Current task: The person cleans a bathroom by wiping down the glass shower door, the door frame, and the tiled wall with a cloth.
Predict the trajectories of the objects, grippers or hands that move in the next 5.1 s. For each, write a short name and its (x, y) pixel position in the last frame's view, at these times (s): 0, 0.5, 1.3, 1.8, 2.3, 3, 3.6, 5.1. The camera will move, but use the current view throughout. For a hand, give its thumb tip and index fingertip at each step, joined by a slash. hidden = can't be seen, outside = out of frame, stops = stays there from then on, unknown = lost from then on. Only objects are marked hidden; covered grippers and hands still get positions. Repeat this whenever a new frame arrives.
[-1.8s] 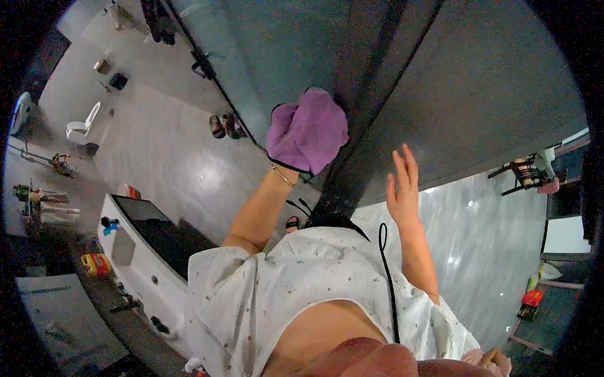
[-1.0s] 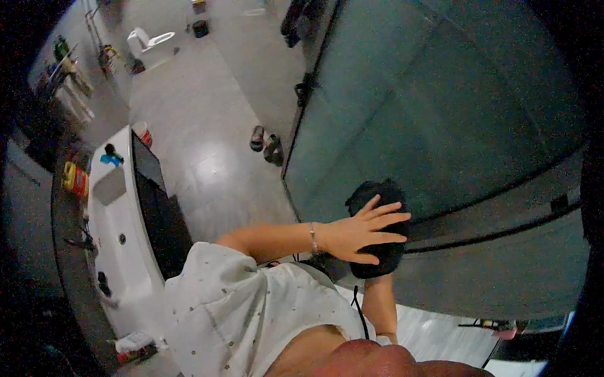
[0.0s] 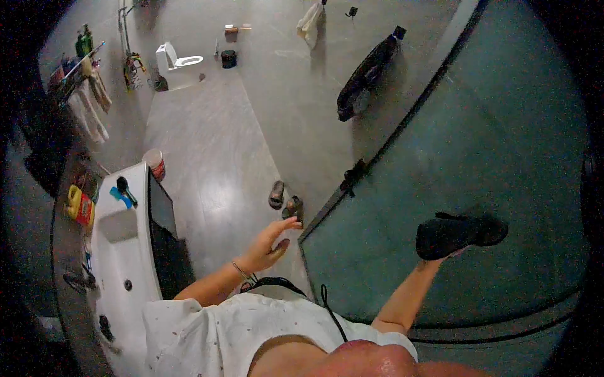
purple and black cleaning cloth: (458, 235) (374, 132) (358, 42) (370, 25) (363, 30) (364, 9) (350, 20) (374, 21)
left hand: (288, 242)/(297, 220) (254, 140)/(262, 115) (285, 51)/(295, 37) (306, 31)/(317, 23) (354, 31)/(358, 21) (362, 8)/(364, 6) (345, 20)/(350, 17) (372, 19)/(376, 18)
right hand: (458, 225)/(464, 224) (358, 125)/(352, 126) (360, 40)/(353, 37) (364, 20)/(377, 19) (359, 32)/(362, 26) (363, 9)/(374, 5) (346, 21)/(351, 16) (375, 24)/(387, 20)

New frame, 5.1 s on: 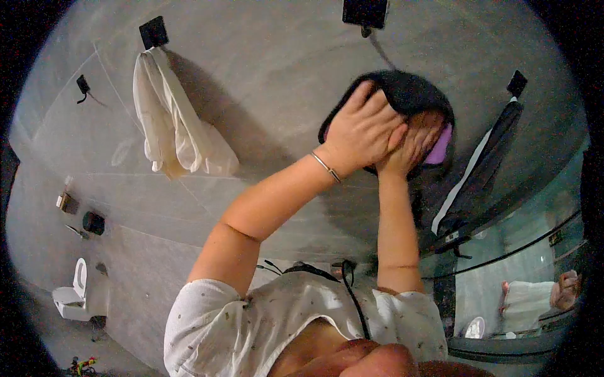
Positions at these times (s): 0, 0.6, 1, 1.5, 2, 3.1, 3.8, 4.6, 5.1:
purple and black cleaning cloth: (389, 119) (357, 186) (314, 188) (251, 195) (297, 197) (308, 193) (305, 126) (410, 110) (451, 87)
left hand: (400, 126)/(398, 112) (352, 192)/(355, 186) (305, 193)/(307, 182) (245, 198)/(238, 186) (293, 201)/(287, 191) (308, 198)/(300, 181) (307, 129)/(300, 102) (423, 116)/(422, 95) (465, 90)/(459, 69)
right hand: (390, 121)/(414, 101) (352, 186)/(372, 172) (304, 193)/(312, 181) (253, 193)/(240, 184) (299, 194)/(290, 183) (307, 196)/(305, 181) (304, 131)/(306, 105) (414, 113)/(434, 89) (452, 82)/(475, 62)

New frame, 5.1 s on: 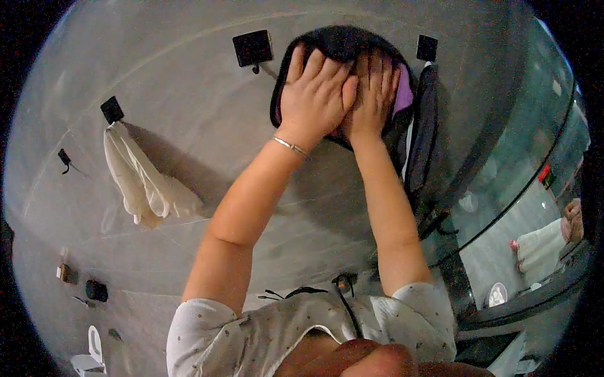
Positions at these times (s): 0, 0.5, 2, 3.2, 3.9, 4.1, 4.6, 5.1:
purple and black cleaning cloth: (343, 83) (272, 158) (248, 185) (219, 244) (178, 240) (148, 228) (87, 165) (102, 188)
left hand: (353, 79)/(345, 63) (274, 162)/(266, 144) (246, 191)/(238, 175) (210, 254)/(203, 242) (173, 248)/(163, 232) (140, 225)/(130, 205) (83, 155)/(82, 132) (100, 192)/(96, 174)
right hand: (345, 77)/(361, 49) (273, 163)/(273, 139) (248, 190)/(242, 173) (221, 249)/(212, 235) (172, 248)/(158, 232) (140, 232)/(126, 211) (83, 160)/(77, 128) (106, 190)/(102, 163)

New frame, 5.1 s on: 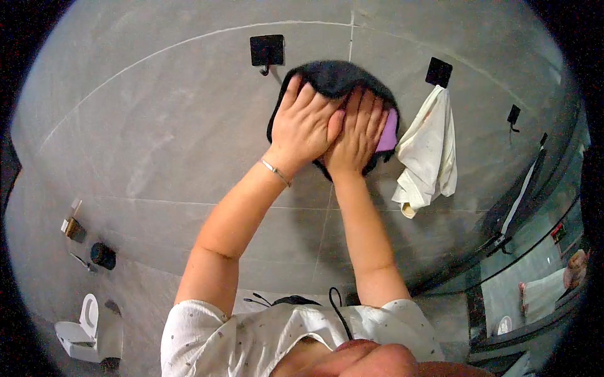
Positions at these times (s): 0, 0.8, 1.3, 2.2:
purple and black cleaning cloth: (334, 115) (315, 195) (313, 118) (249, 147)
left hand: (338, 117)/(339, 98) (313, 195)/(312, 179) (312, 114)/(316, 90) (239, 146)/(235, 125)
right hand: (334, 119)/(353, 93) (309, 199)/(317, 181) (309, 118)/(324, 87) (241, 156)/(238, 127)

